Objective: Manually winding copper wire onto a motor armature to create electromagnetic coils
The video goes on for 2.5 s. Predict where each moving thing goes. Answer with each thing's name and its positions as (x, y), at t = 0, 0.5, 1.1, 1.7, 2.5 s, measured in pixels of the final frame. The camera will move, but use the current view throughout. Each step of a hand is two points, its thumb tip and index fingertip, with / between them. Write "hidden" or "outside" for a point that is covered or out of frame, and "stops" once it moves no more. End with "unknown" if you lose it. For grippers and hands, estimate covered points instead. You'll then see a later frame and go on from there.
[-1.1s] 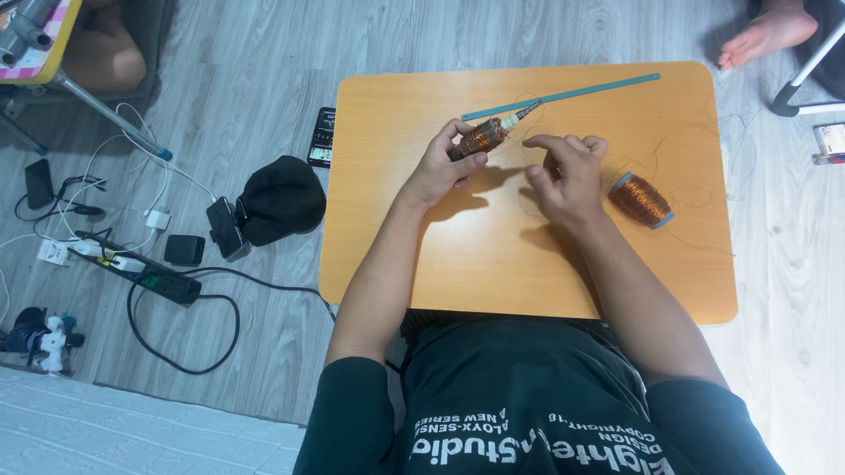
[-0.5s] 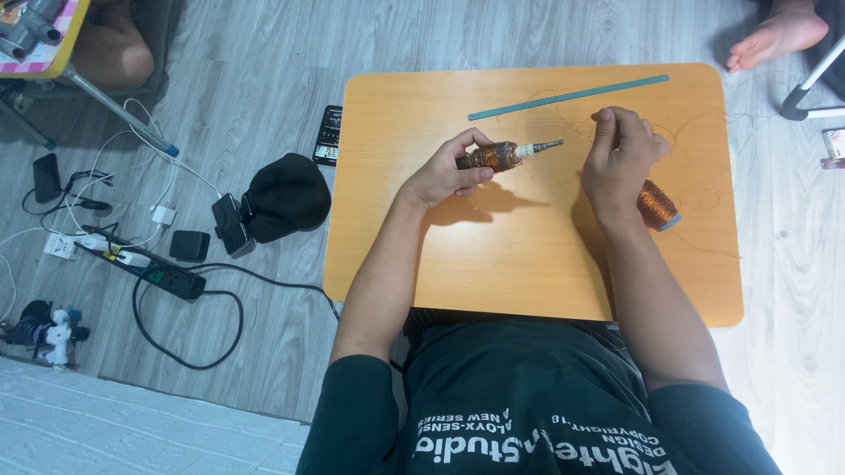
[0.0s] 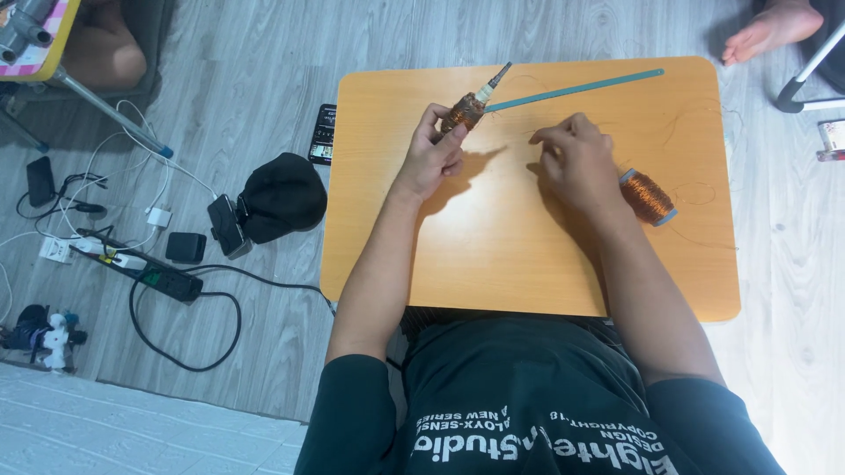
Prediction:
copper-wound motor armature: (466, 112) (497, 144) (488, 128) (497, 144) (459, 109)
thin copper wire strand: (531, 137) (559, 124) (539, 123) (517, 152) (568, 106)
left hand: (464, 127)/(454, 119) (494, 159)/(487, 139) (459, 124)/(477, 132) (475, 134)/(490, 136) (437, 108)/(446, 120)
right hand: (549, 153)/(538, 146) (540, 131)/(544, 134) (547, 138)/(539, 133) (514, 162)/(513, 159) (587, 111)/(582, 121)

